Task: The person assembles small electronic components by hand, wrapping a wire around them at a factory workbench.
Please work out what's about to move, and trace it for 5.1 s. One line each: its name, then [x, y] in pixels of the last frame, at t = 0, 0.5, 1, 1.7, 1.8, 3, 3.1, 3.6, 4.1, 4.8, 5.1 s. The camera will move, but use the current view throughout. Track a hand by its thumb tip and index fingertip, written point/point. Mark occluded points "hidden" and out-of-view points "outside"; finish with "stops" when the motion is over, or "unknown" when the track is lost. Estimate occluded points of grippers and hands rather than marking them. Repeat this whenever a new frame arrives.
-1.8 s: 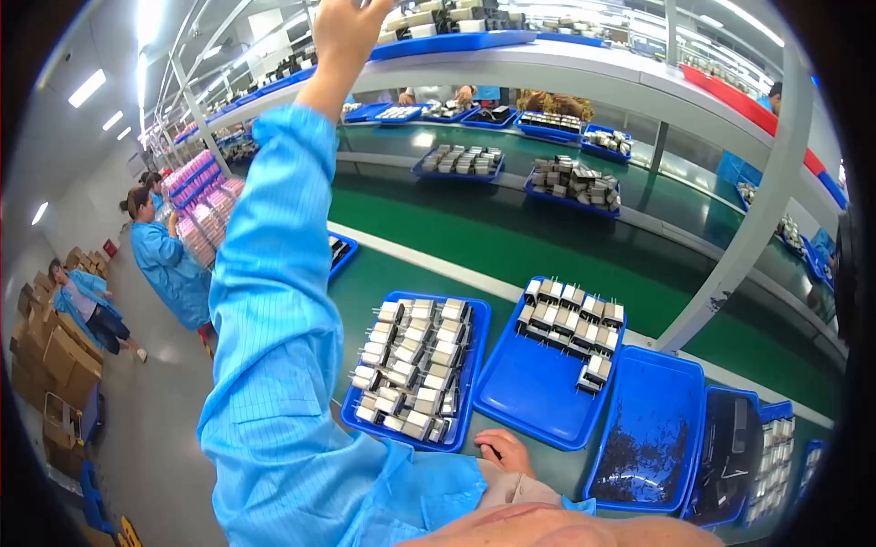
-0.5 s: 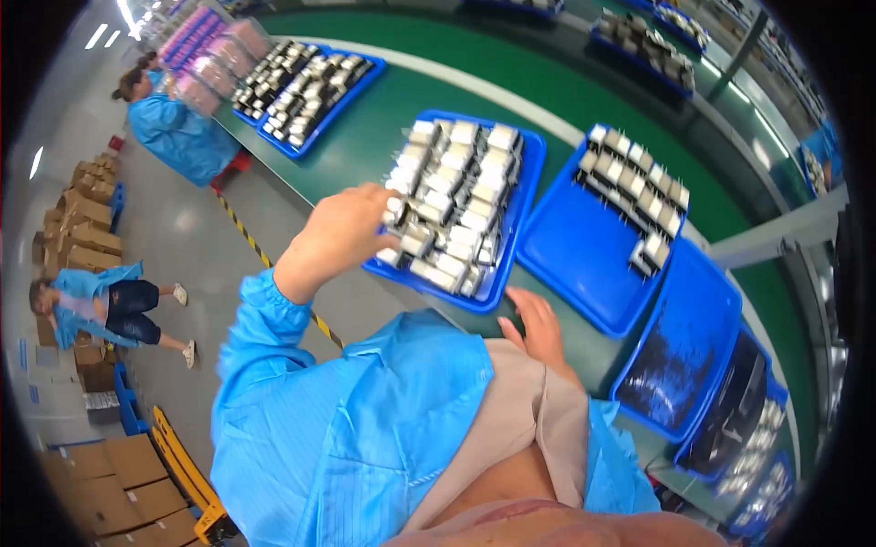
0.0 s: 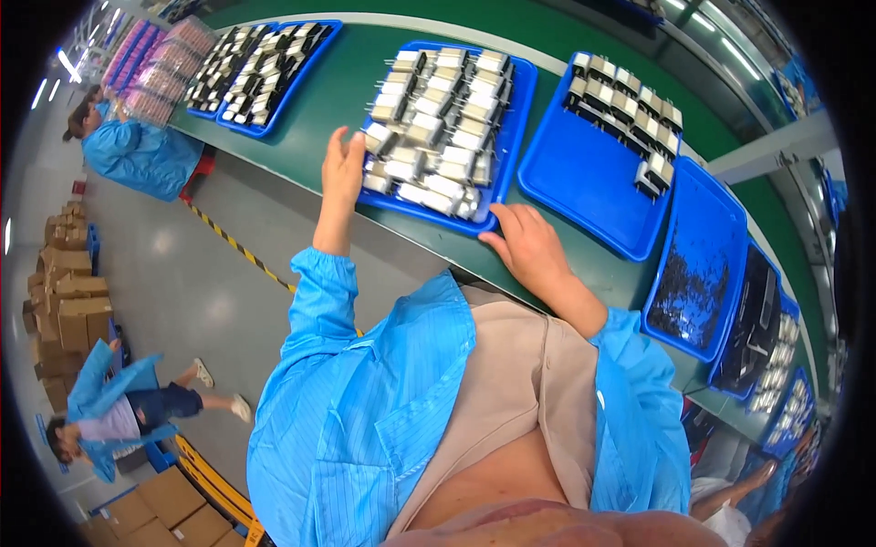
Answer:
blue tray full of components: [441, 134] [435, 112] [433, 108] [442, 110] [445, 110] stops
white component with black cap and wires: [657, 171] [657, 171] [657, 171] [657, 171] [657, 171] [655, 168] [659, 162] [587, 229] [579, 248] [594, 276] [596, 281]
left hand: [357, 138]/[345, 131] [334, 112]/[335, 110] [336, 111]/[343, 104] [346, 110]/[354, 107] [350, 108]/[358, 105] [650, 170]/[671, 164] [654, 173]/[667, 146] [603, 238]/[601, 217] [586, 256]/[592, 233] [595, 297]/[605, 262] [596, 301]/[605, 267]
right hand: [486, 238]/[495, 209] [539, 328]/[486, 329] [606, 362]/[574, 351] [721, 284]/[713, 269] [723, 293]/[716, 279] [675, 290]/[676, 286] [681, 289]/[681, 286] [686, 283]/[687, 281] [699, 289]/[699, 282] [636, 320]/[647, 320] [634, 314]/[645, 314]

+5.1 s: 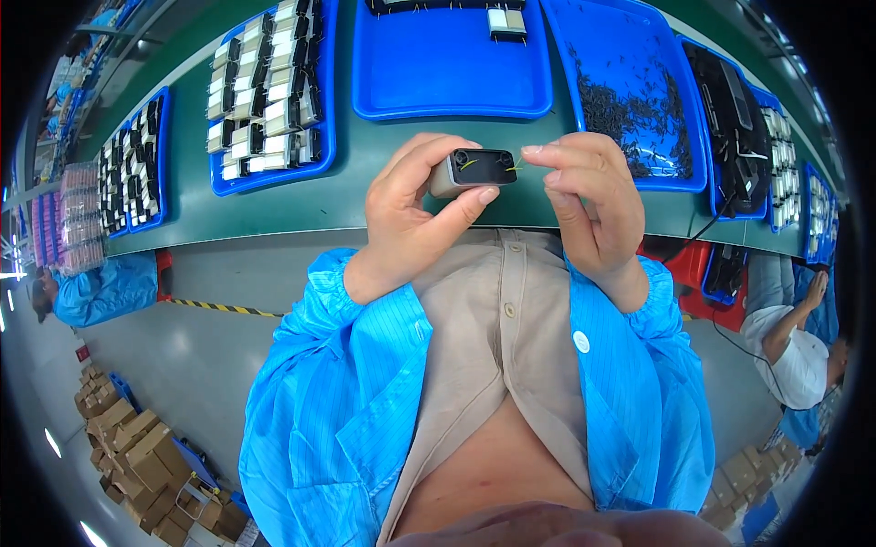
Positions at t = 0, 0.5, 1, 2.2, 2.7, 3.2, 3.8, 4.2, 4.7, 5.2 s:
white component with black cap and wires: [472, 170] [490, 184] [495, 188] [495, 183] [501, 183] [508, 188] [516, 201] [500, 179] [491, 176] [517, 193]
left hand: [489, 192]/[473, 147] [501, 210]/[486, 150] [504, 216]/[491, 155] [503, 205]/[491, 157] [476, 199]/[499, 165] [476, 199]/[506, 171] [476, 208]/[515, 185] [503, 202]/[495, 155] [494, 186]/[492, 143] [511, 197]/[518, 157]
right hand: [541, 186]/[552, 178] [566, 165]/[558, 152] [566, 168]/[549, 161] [546, 190]/[541, 165] [543, 177]/[548, 162] [535, 186]/[542, 179] [532, 201]/[538, 179] [606, 126]/[604, 118] [609, 129]/[609, 124] [581, 159]/[579, 147]

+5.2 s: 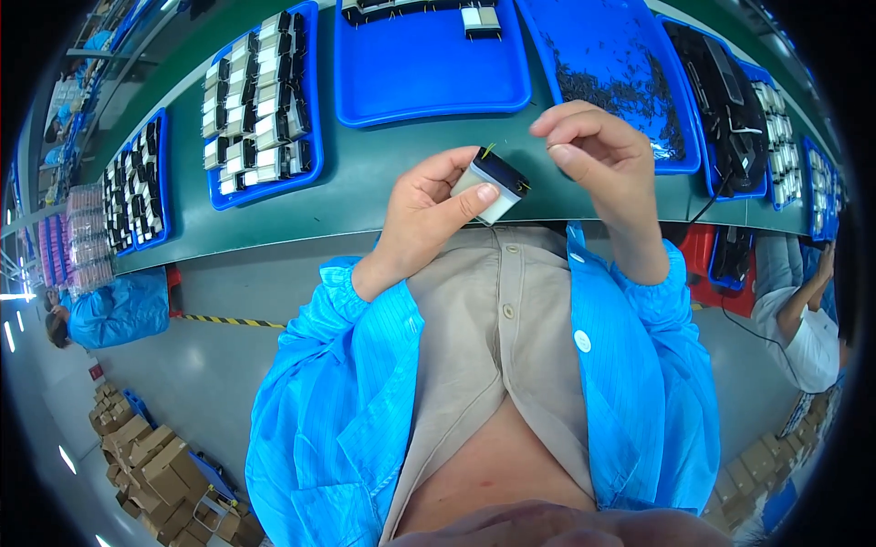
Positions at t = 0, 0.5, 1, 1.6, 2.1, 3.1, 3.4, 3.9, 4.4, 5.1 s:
white component with black cap and wires: [491, 185] [494, 195] [499, 203] [500, 206] [502, 209] [496, 223] [495, 231] [412, 150] [237, 37] [262, 25]
left hand: [489, 190]/[495, 150] [491, 198]/[502, 159] [493, 212]/[508, 168] [493, 213]/[514, 174] [493, 214]/[513, 176] [495, 220]/[509, 180] [500, 239]/[514, 200] [417, 157]/[410, 110] [247, 30]/[241, 26] outside
right hand: [557, 145]/[553, 133] [529, 168]/[528, 155] [533, 150]/[529, 142] [535, 154]/[522, 146] [524, 166]/[514, 157] [516, 201]/[516, 196] [517, 225]/[518, 195] [610, 110]/[608, 100] [632, 107]/[630, 102] [593, 125]/[595, 115]

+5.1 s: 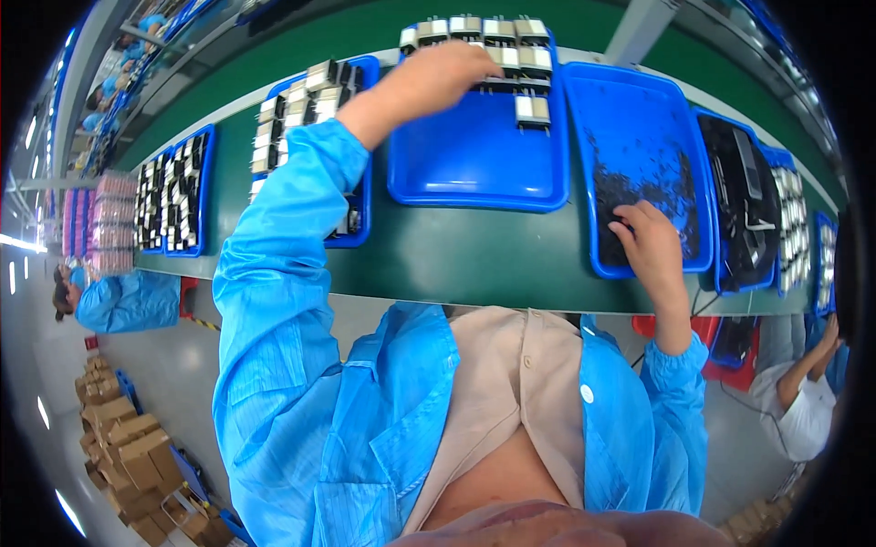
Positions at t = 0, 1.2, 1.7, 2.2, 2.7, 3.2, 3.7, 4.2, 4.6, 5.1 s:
white component with black cap and wires: [532, 111] [533, 256] [511, 274] [498, 256] [504, 263] [518, 282] stops
left hand: [470, 76]/[492, 69] [548, 276]/[551, 243] [522, 294]/[528, 254] [515, 279]/[505, 237] [515, 284]/[511, 245] [525, 300]/[528, 250] [529, 301]/[535, 254] stops
right hand: [619, 225]/[622, 214] [568, 250]/[568, 245] [562, 243]/[558, 237] [554, 277]/[556, 276] [564, 272]/[565, 267] [578, 267]/[565, 262] [576, 273]/[563, 267] [575, 273]/[566, 266] [564, 280]/[557, 272] [577, 276]/[568, 270]

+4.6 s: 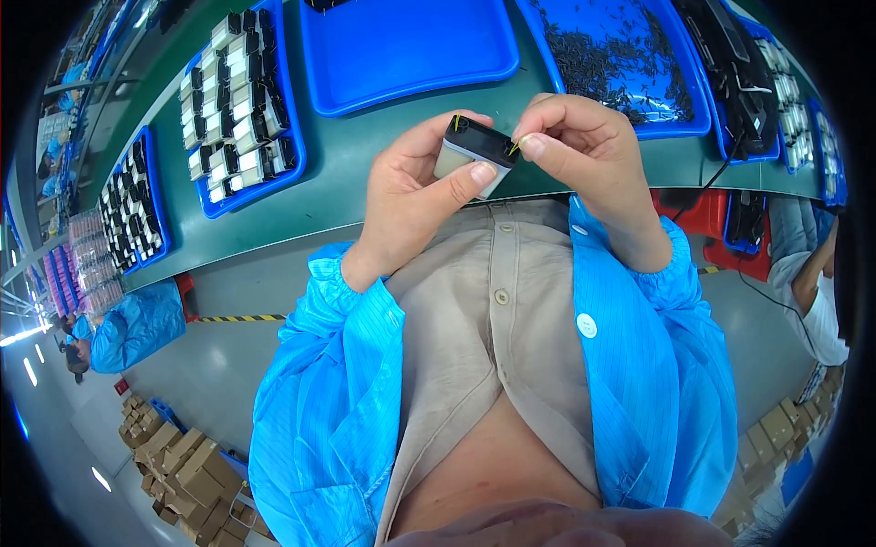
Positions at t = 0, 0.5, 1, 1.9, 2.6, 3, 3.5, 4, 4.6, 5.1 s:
white component with black cap and wires: [475, 156] [474, 156] [475, 157] [473, 150] [487, 159] [491, 162] [468, 139] [465, 140] [491, 141] [496, 147]
left hand: [490, 173]/[486, 121] [490, 172]/[485, 122] [490, 173]/[484, 123] [492, 173]/[475, 125] [461, 173]/[487, 138] [460, 173]/[490, 141] [485, 162]/[467, 114] [480, 150]/[468, 111] [490, 148]/[492, 113] [509, 166]/[499, 123]
right hand: [527, 141]/[516, 133] [542, 131]/[529, 126] [541, 133]/[527, 128] [528, 145]/[525, 137] [518, 154]/[521, 141] [518, 151]/[515, 137] [583, 62]/[586, 51] [585, 60]/[590, 57] [609, 47]/[602, 43] [542, 138]/[546, 129]

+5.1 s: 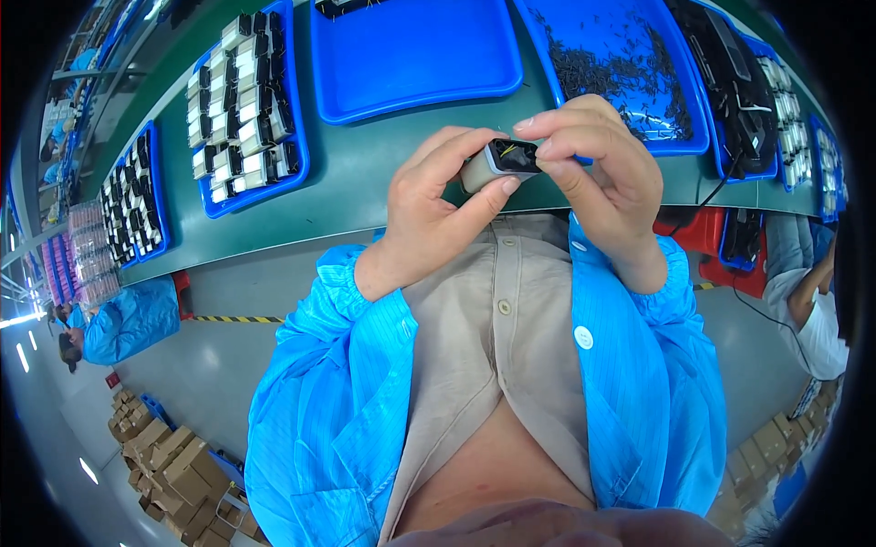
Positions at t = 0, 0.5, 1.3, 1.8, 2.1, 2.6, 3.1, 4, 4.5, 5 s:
white component with black cap and wires: [498, 164] [498, 172] [520, 190] stops
left hand: [510, 182]/[502, 140] [509, 192]/[504, 144] [515, 210]/[518, 151] stops
right hand: [543, 158]/[548, 150] [535, 163]/[537, 149] [554, 147]/[541, 134] [552, 146]/[539, 134] [549, 146]/[538, 131] [541, 149]/[531, 135] [547, 138]/[540, 118] [555, 136]/[543, 115] [559, 133]/[543, 119] [551, 141]/[534, 134]

